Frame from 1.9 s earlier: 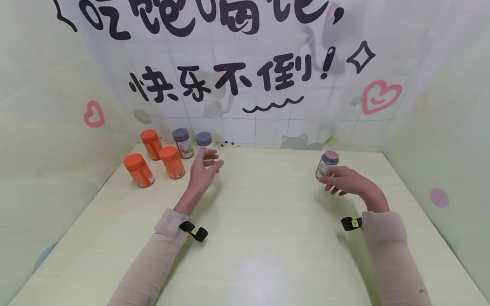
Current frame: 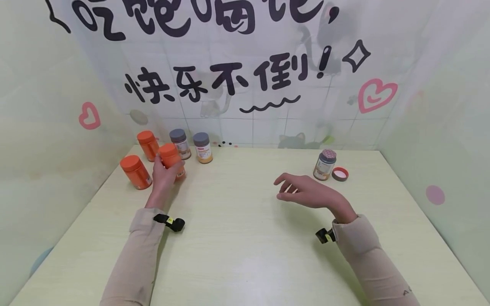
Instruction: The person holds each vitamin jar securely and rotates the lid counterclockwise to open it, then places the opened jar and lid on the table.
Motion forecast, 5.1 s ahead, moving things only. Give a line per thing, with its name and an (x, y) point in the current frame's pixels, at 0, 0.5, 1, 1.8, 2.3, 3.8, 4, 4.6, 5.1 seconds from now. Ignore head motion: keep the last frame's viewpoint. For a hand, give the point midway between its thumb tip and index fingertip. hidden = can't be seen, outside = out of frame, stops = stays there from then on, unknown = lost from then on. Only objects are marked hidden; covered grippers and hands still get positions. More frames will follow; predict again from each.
orange vitamin jar: (175, 165) (195, 165) (213, 172) (250, 193) (262, 201) (263, 204) stops
orange jar lid: (168, 150) (194, 152) (215, 158) (259, 179) (271, 189) (273, 191) stops
left hand: (168, 155) (191, 161) (212, 167) (251, 194) (262, 205) stops
right hand: (270, 192) (269, 188) (267, 185) (265, 184) (262, 183) (266, 196) stops

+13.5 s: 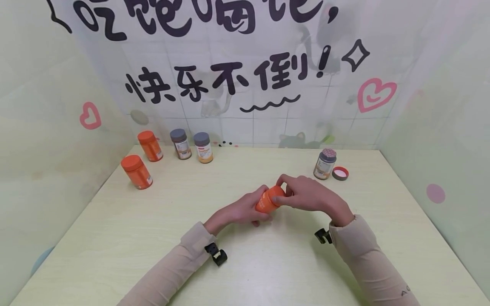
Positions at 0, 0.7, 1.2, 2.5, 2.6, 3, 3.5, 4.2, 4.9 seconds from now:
right hand: (269, 196) (268, 195) (272, 198) (272, 197) (274, 197) (273, 199) (272, 199) (275, 202) (276, 203)

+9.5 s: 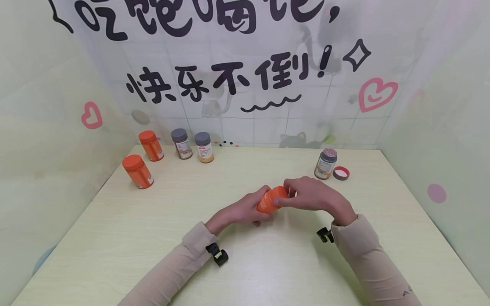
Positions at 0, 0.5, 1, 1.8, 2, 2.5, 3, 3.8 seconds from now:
orange jar lid: (280, 194) (280, 194) (280, 194) (281, 196) (281, 196) (281, 194) (284, 192) (291, 174)
right hand: (275, 202) (276, 200) (274, 201) (275, 196) (274, 199) (270, 197) (275, 194) (279, 175)

